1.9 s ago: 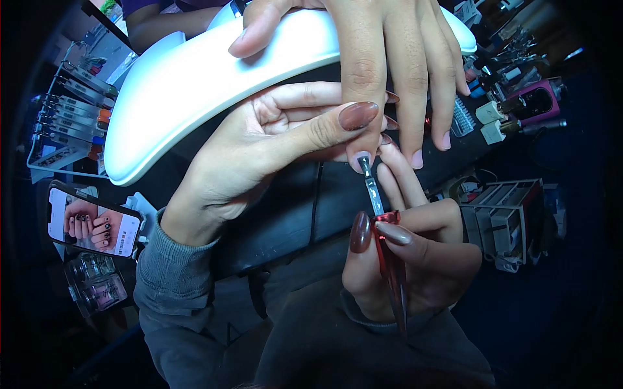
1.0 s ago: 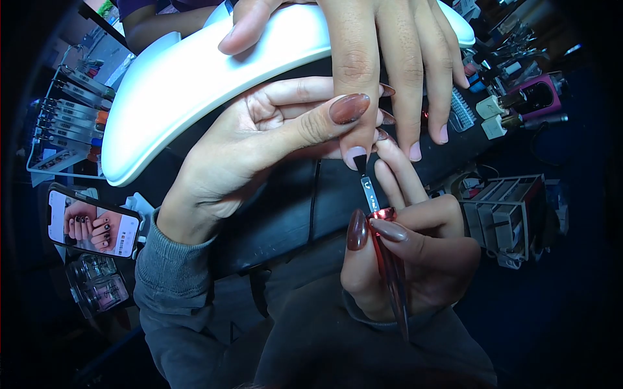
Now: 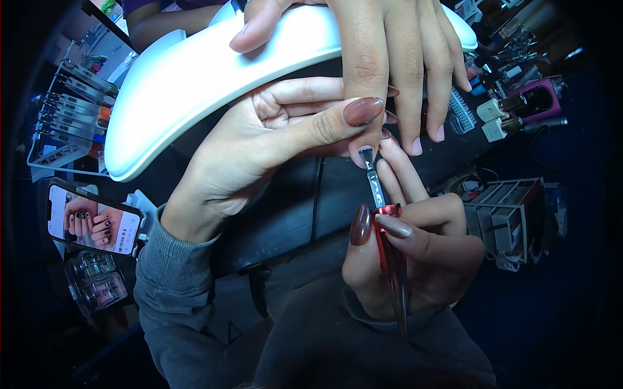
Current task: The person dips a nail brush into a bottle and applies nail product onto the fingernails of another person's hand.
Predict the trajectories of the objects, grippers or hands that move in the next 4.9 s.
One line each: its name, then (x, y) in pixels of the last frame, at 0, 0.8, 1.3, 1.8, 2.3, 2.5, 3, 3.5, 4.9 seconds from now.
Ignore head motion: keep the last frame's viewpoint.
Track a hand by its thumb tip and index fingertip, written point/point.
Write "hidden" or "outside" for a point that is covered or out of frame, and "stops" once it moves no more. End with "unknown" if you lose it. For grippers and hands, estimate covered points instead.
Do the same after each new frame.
nail polish brush with red and silver handle: (390, 233) (394, 231) (399, 250) (403, 255) (394, 231) (395, 244) (401, 246) (403, 253) (450, 105)
right hand: (356, 227)/(396, 211) (356, 224)/(407, 205) (358, 238)/(408, 219) (369, 245)/(409, 230) (362, 223)/(406, 209) (367, 231)/(408, 216) (370, 231)/(411, 222) (356, 250)/(407, 226) (444, 113)/(450, 108)

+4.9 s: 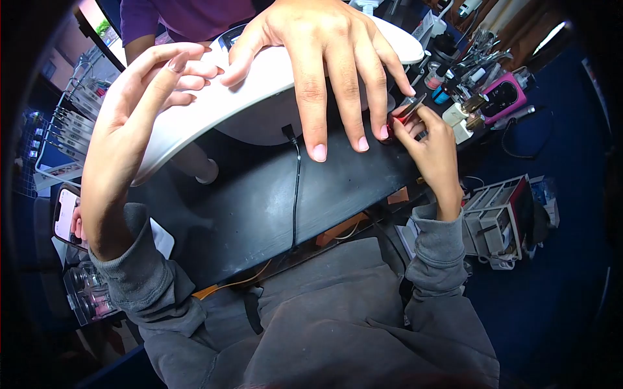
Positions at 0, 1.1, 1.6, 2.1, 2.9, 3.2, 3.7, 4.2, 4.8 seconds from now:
nail polish brush with red and silver handle: (406, 113) (433, 136) (471, 150) (497, 161) (401, 24) (395, 39) (363, 71) (348, 75) (359, 73)
left hand: (175, 65)/(199, 47) (230, 42)/(228, 48) (261, 59)/(226, 55) (310, 41)/(259, 56) (243, 38)/(275, 37) (268, 53)/(250, 44) (277, 62)/(260, 29) (286, 65)/(263, 20) (285, 65)/(264, 24)
right hand: (401, 120)/(406, 116) (423, 140)/(427, 127) (472, 146)/(468, 133) (501, 161)/(491, 148) outside/(372, 3) (411, 16)/(379, 20) (363, 52)/(360, 53) (350, 48)/(351, 64) (362, 46)/(360, 58)

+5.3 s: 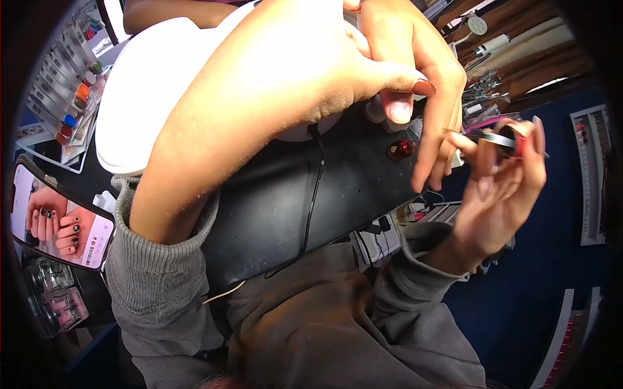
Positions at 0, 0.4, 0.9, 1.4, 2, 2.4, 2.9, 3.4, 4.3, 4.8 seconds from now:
nail polish brush with red and silver handle: (519, 146) (510, 160) (461, 145) (458, 143) (449, 156) (456, 143) (459, 168) (515, 174) (498, 146) (434, 182)
left hand: (424, 79)/(383, 17) (428, 78)/(384, 15) (320, 92)/(293, 24) (265, 95)/(257, 32) (257, 85)/(260, 34) (280, 69)/(282, 26) (327, 45)/(326, 20) (483, 67)/(477, 48) (345, 59)/(428, 111) unknown
right hand: (527, 140)/(508, 120) (510, 156)/(509, 144) (445, 140)/(444, 138) (444, 141)/(445, 135) (425, 161)/(437, 141) (449, 146)/(452, 141) (456, 168)/(459, 161) (523, 177)/(514, 147) (508, 146)/(497, 120) (428, 169)/(435, 160)

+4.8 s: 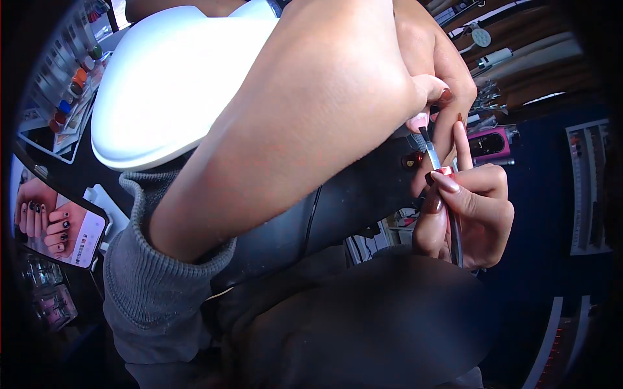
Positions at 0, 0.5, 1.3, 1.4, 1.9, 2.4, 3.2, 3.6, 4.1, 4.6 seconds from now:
nail polish brush with red and silver handle: (447, 193) (438, 183) (441, 180) (438, 178) (431, 176) (433, 188) (432, 187) (453, 192) (440, 179) (439, 175)
right hand: (441, 179)/(450, 171) (434, 183)/(440, 166) (430, 182)/(441, 166) (429, 181)/(442, 161) (420, 184)/(432, 165) (428, 187)/(433, 173) (426, 189)/(430, 174) (443, 190)/(456, 180) (433, 184)/(446, 165) (431, 181)/(443, 162)

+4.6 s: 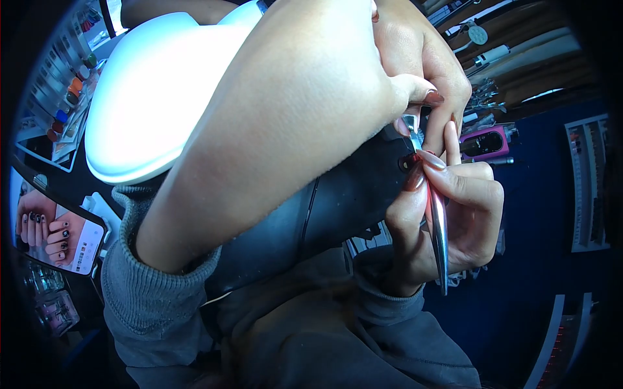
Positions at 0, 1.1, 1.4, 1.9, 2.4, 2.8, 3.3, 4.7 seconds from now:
nail polish brush with red and silver handle: (431, 181) (437, 184) (439, 190) (436, 182) (436, 192) (437, 186) (502, 209) (455, 187)
left hand: (309, 23)/(399, 102) (505, 145)/(506, 140) (409, 100)/(449, 143) (435, 96)/(453, 135) (445, 122)/(471, 132) (464, 102)/(402, 28) (423, 89)/(389, 20) (440, 95)/(408, 25)
right hand: (423, 187)/(435, 168) (434, 185)/(444, 179) (436, 186)/(442, 184) (432, 177)/(440, 176) (434, 191)/(441, 187) (430, 188)/(443, 181) (517, 215)/(510, 187) (438, 168)/(466, 176)

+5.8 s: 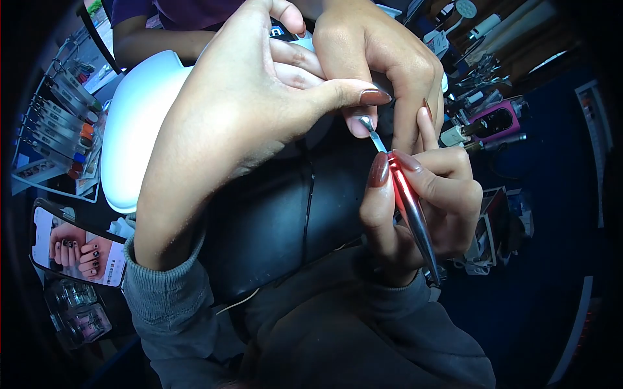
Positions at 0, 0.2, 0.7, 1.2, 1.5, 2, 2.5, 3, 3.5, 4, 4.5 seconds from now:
nail polish brush with red and silver handle: (399, 178) (402, 180) (402, 184) (405, 182) (403, 189) (397, 196) (421, 200) (409, 182) (418, 194) (409, 197) (414, 187)
left hand: (372, 97)/(311, 35) (376, 90)/(326, 34) (362, 100)/(316, 28) (376, 105)/(323, 29) (389, 82)/(323, 33) (350, 79)/(307, 35) (365, 82)/(318, 90) (365, 85)/(330, 80) (380, 86)/(330, 84) (385, 95)/(338, 85) (382, 83)/(333, 79)
right hand: (383, 171)/(410, 168) (386, 172)/(412, 170) (389, 177)/(414, 174) (391, 178)/(425, 171) (387, 180)/(415, 178) (381, 187)/(406, 177) (390, 188)/(430, 178) (381, 165)/(419, 163) (388, 175)/(422, 177) (385, 171)/(420, 180) (398, 162)/(428, 173)

